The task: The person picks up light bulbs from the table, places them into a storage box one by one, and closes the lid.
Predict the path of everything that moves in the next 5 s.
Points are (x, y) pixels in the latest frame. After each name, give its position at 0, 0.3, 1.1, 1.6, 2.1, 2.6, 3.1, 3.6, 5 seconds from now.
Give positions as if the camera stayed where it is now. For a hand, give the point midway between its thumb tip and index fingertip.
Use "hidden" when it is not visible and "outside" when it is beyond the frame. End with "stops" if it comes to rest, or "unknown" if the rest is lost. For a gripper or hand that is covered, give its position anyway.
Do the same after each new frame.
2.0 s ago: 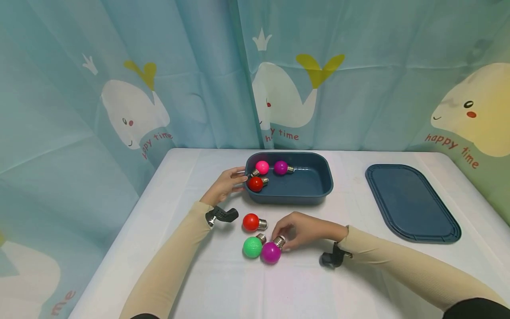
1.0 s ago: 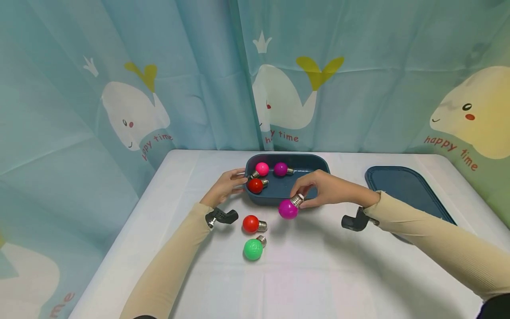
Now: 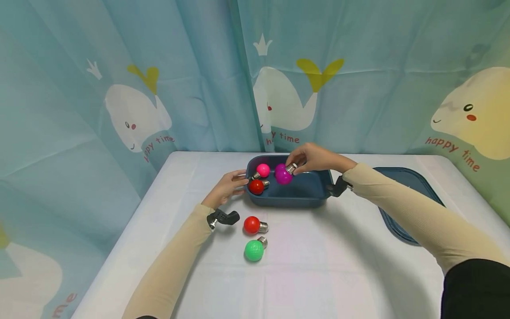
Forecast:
purple light bulb: (284, 175) (282, 176) (278, 180) (277, 184) (274, 188) (273, 189) (275, 190) stops
right hand: (290, 171) (287, 172) (282, 175) (283, 180) (281, 185) (280, 189) (283, 188) (288, 182) (279, 213)

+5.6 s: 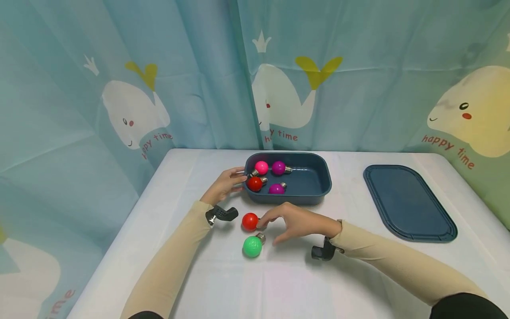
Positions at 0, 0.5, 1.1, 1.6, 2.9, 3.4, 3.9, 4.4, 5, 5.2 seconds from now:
green light bulb: (253, 245) (253, 245) (253, 247) (254, 249) (278, 230) (294, 204) (299, 174) (293, 168) (288, 174) (288, 177)
right hand: (265, 238) (259, 244) (258, 247) (259, 247) (283, 227) (301, 202) (306, 172) (300, 165) (294, 171) (293, 173)

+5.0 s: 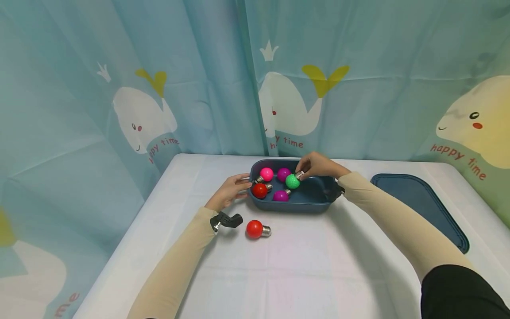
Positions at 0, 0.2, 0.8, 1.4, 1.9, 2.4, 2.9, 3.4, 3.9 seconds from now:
right hand: (299, 178) (298, 179) (294, 183) (293, 185) (298, 177) (303, 173) (297, 180) (282, 204) (269, 225)

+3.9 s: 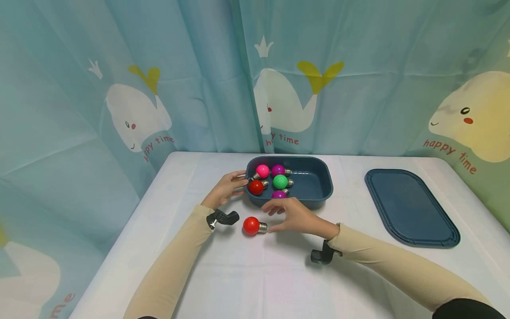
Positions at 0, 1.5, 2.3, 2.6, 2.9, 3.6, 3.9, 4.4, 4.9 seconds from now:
red light bulb: (253, 226) (256, 229) (275, 214) (287, 201) (295, 184) (302, 179) (300, 183) (298, 188) (297, 186)
right hand: (265, 222) (263, 229) (283, 213) (294, 198) (304, 182) (308, 174) (305, 178) (302, 183) (303, 182)

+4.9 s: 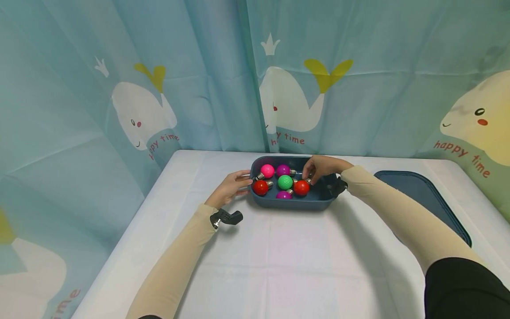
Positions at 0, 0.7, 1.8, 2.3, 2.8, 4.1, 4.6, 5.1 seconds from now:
dark blue box lid: (422, 206) (422, 206) (422, 206) (422, 206) (422, 206) (416, 212) (410, 206) (411, 184)
left hand: (251, 177) (251, 176) (294, 159) (353, 175) (377, 191) (378, 202) (372, 197) (370, 174)
right hand: (308, 183) (315, 169) (379, 156) (422, 169) (447, 186) unknown

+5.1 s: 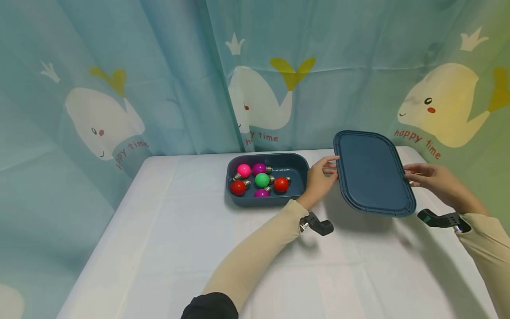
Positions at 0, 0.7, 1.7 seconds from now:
dark blue box lid: (373, 173) (355, 146) (320, 118)
left hand: (339, 166) (310, 143) (283, 137)
right hand: (405, 174) (385, 146) (360, 137)

